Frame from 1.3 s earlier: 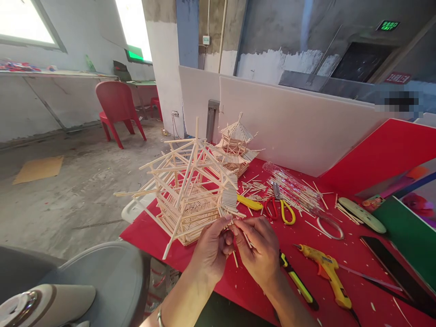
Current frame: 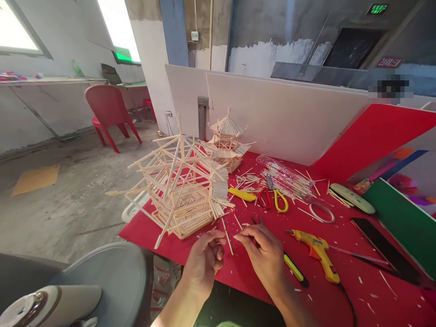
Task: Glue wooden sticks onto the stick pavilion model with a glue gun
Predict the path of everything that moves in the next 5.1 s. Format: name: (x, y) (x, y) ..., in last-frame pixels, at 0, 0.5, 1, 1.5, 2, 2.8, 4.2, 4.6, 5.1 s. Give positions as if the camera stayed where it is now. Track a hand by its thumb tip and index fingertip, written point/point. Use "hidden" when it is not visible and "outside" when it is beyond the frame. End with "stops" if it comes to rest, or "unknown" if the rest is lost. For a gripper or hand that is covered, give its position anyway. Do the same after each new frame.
short wooden stick: (232, 237) (262, 259) hidden hidden hidden (253, 222) (241, 224) stops
left hand: (216, 233)/(221, 234) (260, 279)/(268, 264) (230, 247)/(221, 269) (237, 233)/(241, 239) (250, 225)/(251, 230) (258, 223)/(257, 221) (242, 225)/(238, 220) (243, 227)/(240, 223) (242, 225)/(240, 228)
right hand: (241, 235)/(241, 239) (264, 253)/(257, 257) (283, 242)/(282, 259) (275, 225)/(268, 228) (259, 228)/(256, 227) (260, 225)/(252, 223) (248, 223)/(242, 224) (249, 226)/(245, 224) (249, 232)/(244, 226)

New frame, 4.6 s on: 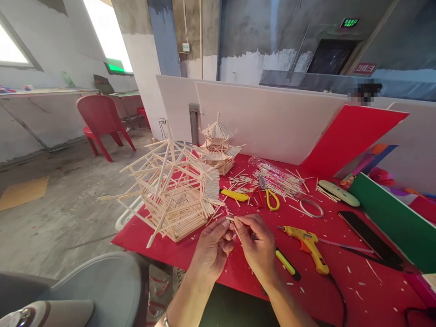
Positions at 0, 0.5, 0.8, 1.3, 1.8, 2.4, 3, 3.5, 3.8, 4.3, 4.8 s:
short wooden stick: (231, 220) (232, 221) (242, 216) (240, 222) (240, 223) (239, 222) (235, 225) (236, 230) (235, 225) (236, 225) (242, 224)
left hand: (232, 223)/(230, 221) (233, 223)/(231, 226) (245, 235)/(244, 243) (242, 223)/(243, 225) (241, 222)/(239, 221) (241, 224)/(237, 223) (238, 229)/(237, 235) (237, 229)/(237, 238) (237, 228)/(233, 235) (239, 225)/(240, 236) (247, 233)/(246, 237)
right hand: (239, 223)/(235, 222) (240, 229)/(234, 223) (248, 217)/(243, 217) (244, 218)/(241, 221) (245, 221)/(241, 221) (244, 232)/(237, 226) (238, 227)/(231, 228) (249, 216)/(245, 221) (241, 229)/(235, 229) (247, 221)/(244, 224) (245, 217)/(241, 220)

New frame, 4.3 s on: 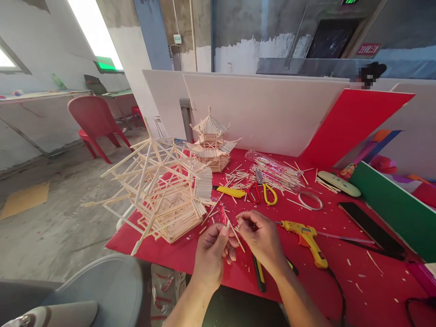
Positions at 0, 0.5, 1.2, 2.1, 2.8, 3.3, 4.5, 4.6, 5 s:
yellow hot glue gun: (306, 235) (306, 235) (306, 235) (306, 235) (306, 235) hidden (304, 233) (316, 223) (293, 212)
short wooden stick: (228, 226) (233, 224) (216, 221) (207, 210) (232, 238) (225, 233) (209, 231) (208, 229) (208, 214)
left hand: (229, 226)/(232, 237) (239, 234)/(239, 237) (213, 223)/(215, 222) (205, 209)/(204, 214) (234, 240)/(232, 243) (229, 240)/(226, 233) (215, 235)/(212, 229) (212, 232)/(209, 228) (212, 219)/(209, 219)
right hand: (240, 220)/(237, 223) (236, 217)/(233, 220) (222, 227)/(218, 225) (211, 213)/(209, 213) (234, 229)/(231, 235) unknown

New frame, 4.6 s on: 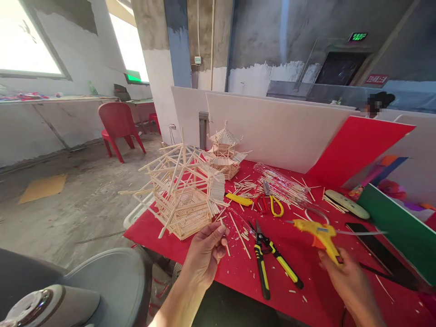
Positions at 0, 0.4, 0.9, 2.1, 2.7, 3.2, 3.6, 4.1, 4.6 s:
yellow hot glue gun: (322, 235) (300, 218) (279, 213) (243, 226) (244, 226) (244, 226) (244, 225) (245, 226) (263, 222)
short wooden stick: (222, 224) (221, 212) (221, 212) (224, 221) (222, 220) (223, 219) (222, 219) (223, 217) (223, 212)
left hand: (227, 226)/(222, 224) (225, 218)/(223, 216) (224, 217)/(224, 214) (227, 225)/(224, 224) (226, 224)/(222, 224) (226, 224)/(223, 223) (225, 222)/(222, 221) (226, 219)/(224, 219) (227, 217)/(225, 219)
right hand: (317, 251)/(322, 250) (285, 232)/(290, 228) (267, 228)/(270, 224) (248, 227)/(245, 218) (248, 224)/(244, 218) (248, 224)/(243, 218) (248, 224)/(243, 218) (248, 224)/(244, 218) (253, 230)/(263, 232)

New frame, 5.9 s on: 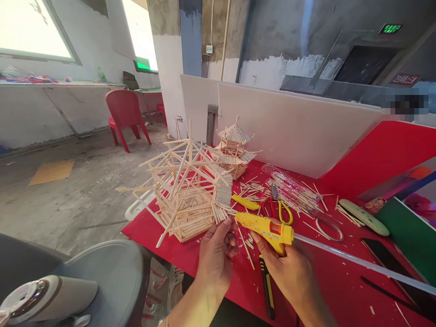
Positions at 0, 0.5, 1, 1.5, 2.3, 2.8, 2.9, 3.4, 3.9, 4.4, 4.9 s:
yellow hot glue gun: (268, 230) (269, 231) (268, 229) (268, 235) (268, 234) (269, 233) (269, 233) (302, 236) (314, 247) (326, 255) (326, 255)
scissors with red and yellow handles: (277, 203) (277, 203) (277, 203) (277, 203) (277, 203) (277, 203) (277, 203) (277, 203) (277, 203) (277, 203) (283, 195)
short wooden stick: (227, 216) (228, 216) (227, 215) (227, 222) (228, 219) (228, 218) (228, 218) (229, 217) (242, 233) (251, 240) (249, 235)
left hand: (232, 219)/(230, 223) (235, 219)/(230, 221) (233, 219)/(229, 220) (228, 224)/(227, 222) (234, 223)/(229, 223) (234, 221)/(229, 223) (235, 222)/(229, 223) (235, 219)/(229, 222) (249, 235)/(242, 236) (259, 245)/(253, 247) (257, 240)/(253, 248)
right hand: (256, 238)/(266, 219) (257, 238)/(266, 223) (257, 236)/(265, 219) (257, 241)/(266, 225) (259, 240)/(265, 222) (258, 240)/(269, 219) (258, 240)/(269, 220) (290, 244)/(293, 243) (312, 250)/(317, 259) (279, 218)/(282, 213) (279, 201)/(288, 194)

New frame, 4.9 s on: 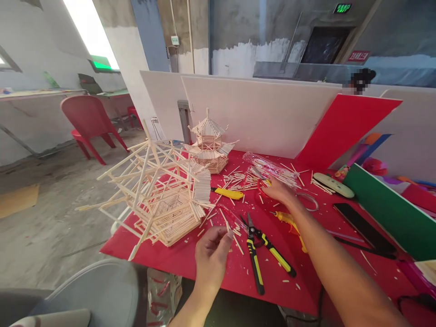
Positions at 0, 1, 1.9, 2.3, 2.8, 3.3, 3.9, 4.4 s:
scissors with red and yellow handles: (263, 181) (249, 258) (250, 261) stops
short wooden stick: (228, 228) (223, 246) (224, 248) stops
left hand: (235, 231)/(233, 239) (227, 246)/(231, 256) (225, 249)/(232, 261) (228, 251)/(235, 263) (233, 250)/(239, 249) (230, 249)/(239, 253) (229, 247)/(239, 248) (229, 250)/(238, 256)
right hand: (260, 187)/(267, 180) (241, 272)/(241, 243) (242, 277)/(245, 246) (243, 275)/(244, 246) (243, 273)/(242, 246) (241, 273)/(243, 246) (240, 274)/(243, 247) (240, 273)/(241, 250)

